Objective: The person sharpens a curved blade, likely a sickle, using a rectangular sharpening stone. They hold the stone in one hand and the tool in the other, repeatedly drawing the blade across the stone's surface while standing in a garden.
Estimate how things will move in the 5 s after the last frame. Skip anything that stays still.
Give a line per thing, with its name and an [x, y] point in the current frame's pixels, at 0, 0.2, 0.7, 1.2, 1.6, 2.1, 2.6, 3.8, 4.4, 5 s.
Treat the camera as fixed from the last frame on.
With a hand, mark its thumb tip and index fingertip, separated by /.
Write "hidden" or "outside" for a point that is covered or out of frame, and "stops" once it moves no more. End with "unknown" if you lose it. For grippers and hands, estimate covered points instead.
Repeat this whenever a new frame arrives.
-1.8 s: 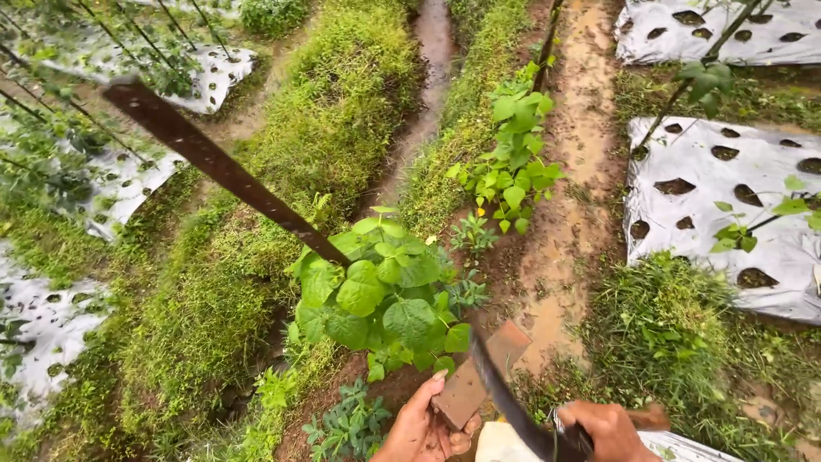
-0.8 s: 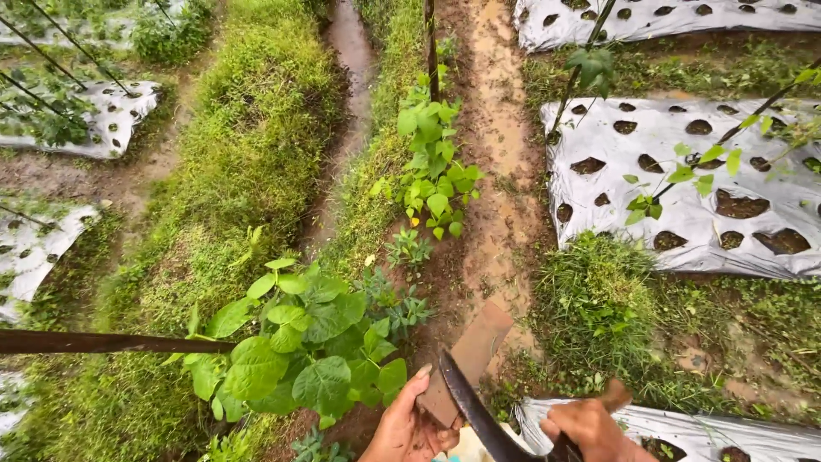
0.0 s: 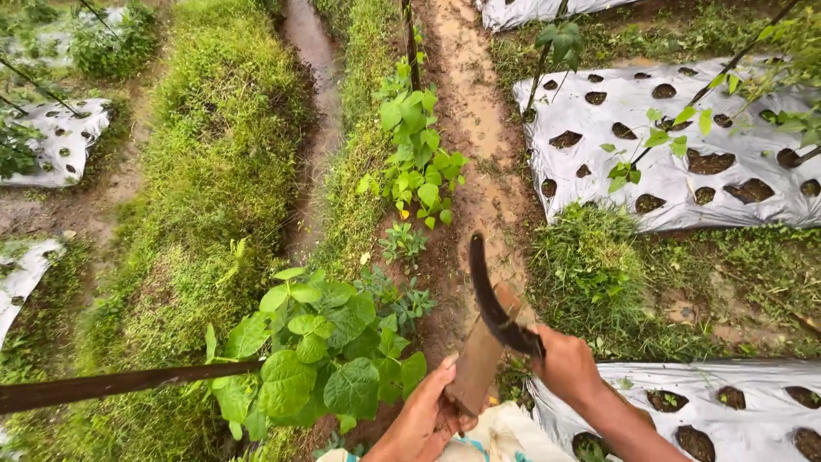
curved sickle with wooden handle: [509, 334] [514, 342] [522, 377] [522, 360] [516, 353] [525, 344] [538, 412] [542, 437] [540, 407] [525, 392]
rectangular brown sharpening stone: [481, 352] [478, 354] [469, 345] [480, 349] [480, 352] [478, 352] [462, 355] [450, 342] [453, 349] [471, 357]
left hand: [451, 369]/[478, 354] [446, 371]/[474, 355] [440, 368]/[469, 347] [467, 409]/[473, 363] [473, 408]/[469, 361] [469, 408]/[472, 362] [452, 409]/[456, 359] [443, 404]/[427, 354] [446, 408]/[447, 358] [469, 418]/[471, 374]
right hand: [540, 348]/[531, 334] [538, 342]/[540, 344] [547, 367]/[544, 360] [546, 343]/[558, 352] [536, 339]/[546, 337] [542, 335]/[552, 336] [560, 378]/[575, 386] [569, 404]/[579, 410] [563, 377]/[572, 387] [546, 370]/[559, 376]

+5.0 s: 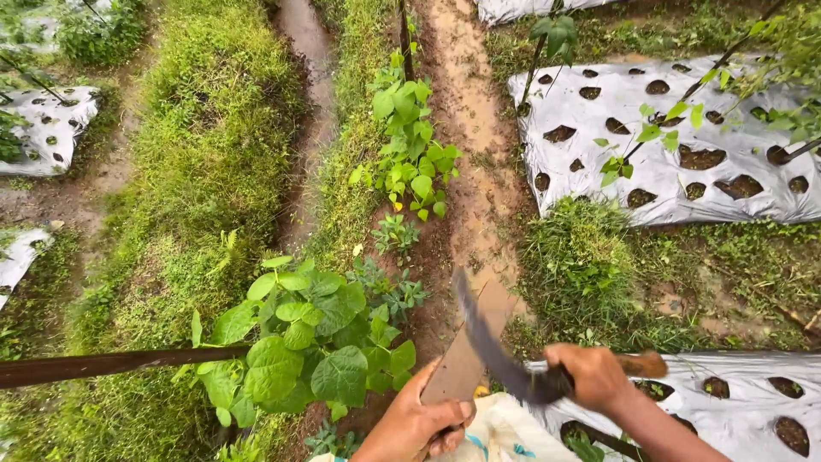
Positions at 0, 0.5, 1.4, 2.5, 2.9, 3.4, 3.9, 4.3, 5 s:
curved sickle with wooden handle: [522, 382] [505, 330] [523, 420] [534, 420] [529, 366] [507, 329] [511, 323] [538, 408] [523, 429]
rectangular brown sharpening stone: [468, 349] [475, 349] [468, 341] [453, 342] [458, 347] [469, 349] [479, 350] [476, 352] [452, 340]
left hand: [466, 409]/[469, 366] [472, 407]/[478, 359] [452, 400]/[458, 354] [441, 398]/[447, 354] [449, 396]/[450, 357] [466, 407]/[473, 364] [474, 405]/[481, 368] [459, 407]/[468, 366] [441, 401]/[451, 357]
right hand: [543, 361]/[556, 366] [529, 335]/[542, 338] [560, 381]/[571, 394] [555, 389]/[565, 395] [564, 361]/[553, 350] [539, 339]/[543, 340] [539, 331]/[546, 330] [561, 371]/[570, 377] [560, 402]/[576, 408]

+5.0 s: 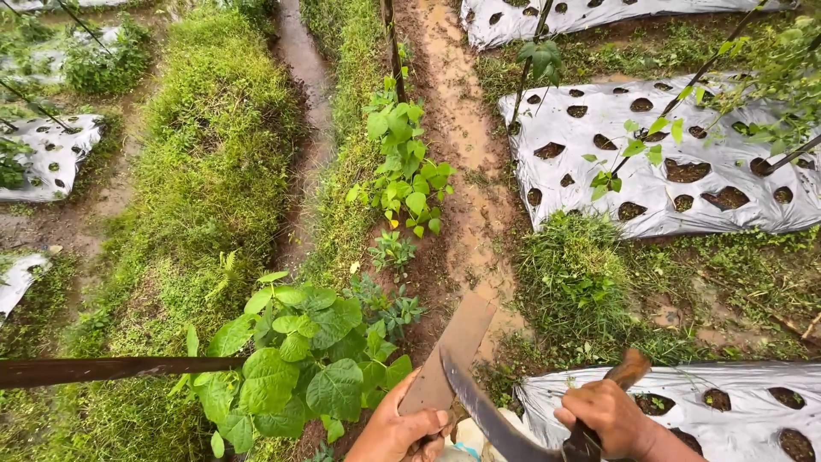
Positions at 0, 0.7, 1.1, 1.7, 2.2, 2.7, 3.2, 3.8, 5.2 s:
curved sickle with wooden handle: [522, 448] [533, 448] [528, 388] [501, 387] [490, 353] [521, 378] [534, 416] [540, 434] [515, 450]
rectangular brown sharpening stone: [448, 357] [454, 360] [460, 363] [467, 365] [468, 369] [468, 364] [449, 353] [446, 350] [459, 360]
left hand: [438, 418]/[447, 374] [444, 420]/[445, 379] [455, 422]/[453, 377] [457, 425]/[466, 382] [462, 432]/[473, 394] [459, 428]/[467, 385] [446, 410]/[445, 363] [450, 410]/[439, 362] [451, 422]/[453, 377]
right hand: [558, 419]/[574, 424] [552, 410]/[562, 414] [553, 374]/[553, 371] [530, 374]/[533, 374] [524, 354]/[530, 359] [540, 363]/[550, 367] [555, 384]/[575, 400] [562, 412]/[575, 418] [544, 415]/[556, 418]

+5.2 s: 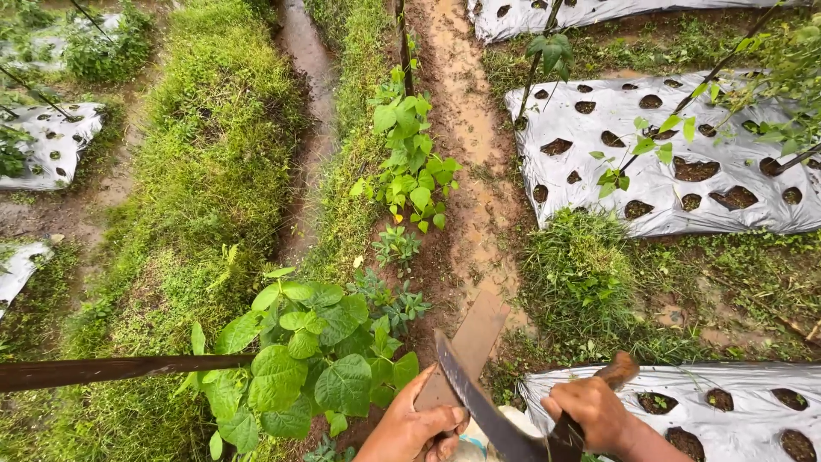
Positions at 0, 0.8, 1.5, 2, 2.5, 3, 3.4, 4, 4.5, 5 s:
curved sickle with wooden handle: [516, 444] [480, 373] [531, 418] [536, 413] [522, 374] [506, 352] [521, 411] [545, 453] [540, 452] [519, 429]
rectangular brown sharpening stone: [463, 354] [467, 359] [464, 360] [460, 354] [475, 369] [483, 372] [479, 368] [465, 352] [464, 349] [477, 359]
left hand: [454, 416]/[456, 370] [468, 425]/[477, 382] [458, 418]/[461, 376] [455, 412]/[455, 367] [468, 427]/[479, 389] [484, 437]/[491, 392] [467, 433]/[480, 389] [458, 413]/[462, 369] [459, 410]/[463, 366] [473, 420]/[474, 378]
right hand: [546, 410]/[557, 413] [513, 368]/[516, 369] [548, 386]/[555, 387] [554, 396]/[566, 405] [551, 376]/[546, 367] [530, 356]/[539, 364] [541, 382]/[552, 395] [568, 415]/[580, 425] [560, 415]/[575, 424] [539, 382]/[557, 404]

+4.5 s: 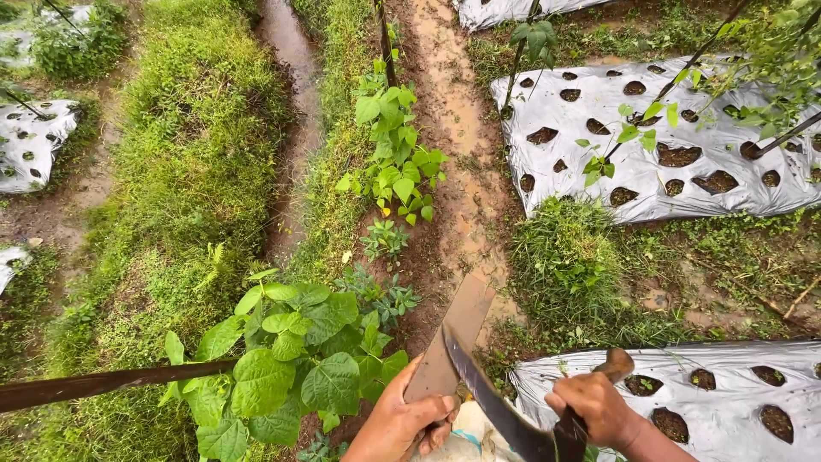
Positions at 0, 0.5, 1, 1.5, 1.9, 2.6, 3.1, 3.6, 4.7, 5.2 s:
curved sickle with wooden handle: [529, 439] [507, 417] [476, 366] [503, 359] [529, 430] [533, 444] [532, 433] [526, 415] [487, 327] [488, 324]
rectangular brown sharpening stone: [450, 341] [463, 351] [467, 354] [469, 354] [455, 341] [439, 337] [439, 338] [446, 342] [468, 354] [468, 353]
left hand: [447, 402]/[450, 358] [460, 412]/[461, 370] [468, 418]/[477, 377] [467, 417]/[473, 372] [452, 406]/[455, 361] [444, 397]/[440, 349] [445, 397]/[444, 350] [447, 401]/[444, 353] [471, 413]/[470, 367] [472, 415]/[472, 370]
right hand: [547, 402]/[561, 410] [526, 371]/[544, 391] [505, 353]/[511, 355] [524, 347]/[531, 351] [547, 379]/[556, 391] [552, 397]/[565, 411] [550, 391]/[563, 407] [542, 385]/[555, 393] [521, 345]/[516, 337] [524, 341]/[522, 334]

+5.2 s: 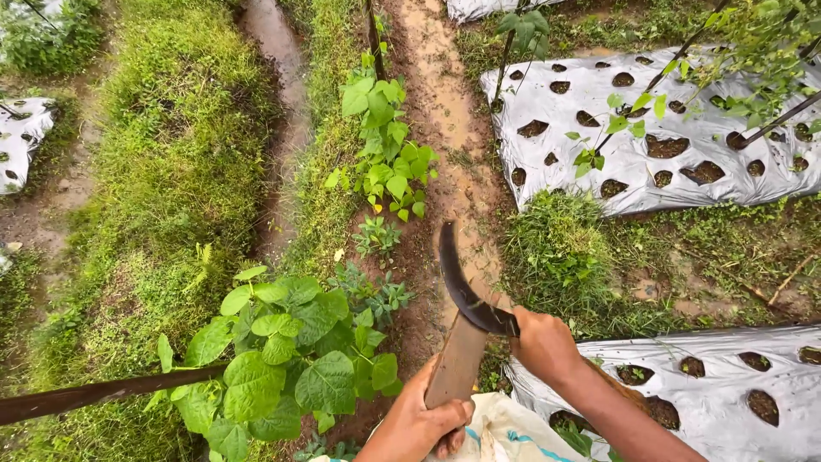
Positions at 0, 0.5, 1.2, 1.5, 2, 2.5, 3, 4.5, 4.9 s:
curved sickle with wooden handle: [482, 314] [510, 355] [527, 432] [523, 404] [518, 409] [519, 417] [512, 413] [461, 320] [502, 348]
rectangular brown sharpening stone: [463, 344] [464, 345] [437, 324] [430, 316] [430, 316] [434, 320] [443, 327] [454, 334] [454, 336]
left hand: [468, 406]/[468, 361] [461, 407]/[462, 364] [435, 385]/[432, 334] [431, 374]/[426, 330] [433, 374]/[432, 330] [434, 382]/[435, 336] [442, 389]/[451, 345] [459, 394]/[462, 348] [449, 397]/[453, 348]
right hand: [518, 331]/[517, 323] [527, 336]/[534, 339] [546, 393]/[561, 398] [543, 367]/[553, 381] [531, 371]/[539, 376] [532, 374]/[546, 383] [531, 369]/[541, 383] [500, 325]/[502, 313] [516, 330]/[522, 335]

